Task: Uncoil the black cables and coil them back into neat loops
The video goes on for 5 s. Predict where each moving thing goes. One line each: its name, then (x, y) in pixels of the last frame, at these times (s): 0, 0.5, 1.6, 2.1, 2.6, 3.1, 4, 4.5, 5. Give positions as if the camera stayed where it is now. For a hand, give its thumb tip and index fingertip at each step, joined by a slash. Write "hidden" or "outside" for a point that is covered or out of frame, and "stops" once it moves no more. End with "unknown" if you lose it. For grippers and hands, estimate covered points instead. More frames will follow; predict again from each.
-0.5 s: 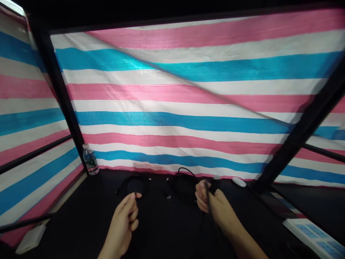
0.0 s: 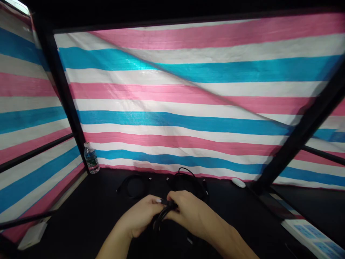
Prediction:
thick black cable: (166, 212) (174, 207) (173, 209) (169, 209) (168, 203) (164, 201) (168, 202) (164, 213) (160, 210)
left hand: (171, 209)/(171, 217) (153, 203)/(157, 208) (162, 199)/(167, 210) (161, 195)/(158, 202) (151, 190)/(143, 208) (153, 191)/(146, 207) (151, 197)/(157, 202) (157, 200)/(147, 220) unknown
right hand: (166, 212)/(170, 212) (179, 189)/(176, 189) (172, 193)/(176, 198) (175, 189)/(174, 203) (187, 178)/(177, 177) (172, 207)/(174, 185) (180, 190)/(178, 200) (173, 200)/(172, 209) (167, 199)/(168, 205)

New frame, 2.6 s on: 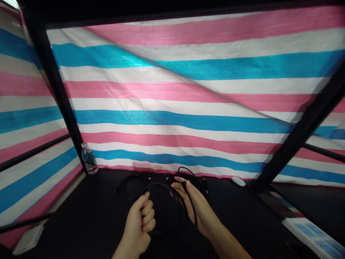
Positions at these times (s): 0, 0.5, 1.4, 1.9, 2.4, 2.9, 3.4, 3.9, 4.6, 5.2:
thick black cable: (167, 205) (164, 202) (167, 203) (163, 215) (159, 210) (135, 179) stops
left hand: (150, 192)/(141, 209) (152, 193)/(145, 209) (150, 198)/(157, 203) (156, 201)/(146, 222) unknown
right hand: (187, 179)/(176, 178) (172, 209)/(174, 185) (180, 191)/(178, 201) (173, 201)/(172, 211) (166, 200)/(167, 206) (140, 174)/(144, 171) (144, 184)/(148, 175) (146, 180)/(151, 171) (144, 181)/(145, 174) (145, 177)/(145, 172)

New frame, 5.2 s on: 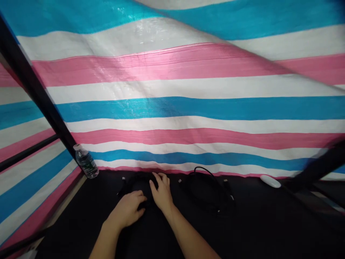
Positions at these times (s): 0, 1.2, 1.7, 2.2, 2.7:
thin black cable: (207, 189) (206, 186) (212, 183) (229, 172) (276, 136)
left hand: (142, 210)/(149, 205) (142, 205)/(149, 198) (143, 204)/(149, 198) (144, 205)/(149, 192) (168, 207)/(173, 200)
right hand: (152, 181)/(152, 173) (202, 199)/(200, 199) (210, 195)/(206, 195) (243, 166)/(237, 163) outside/(344, 119)

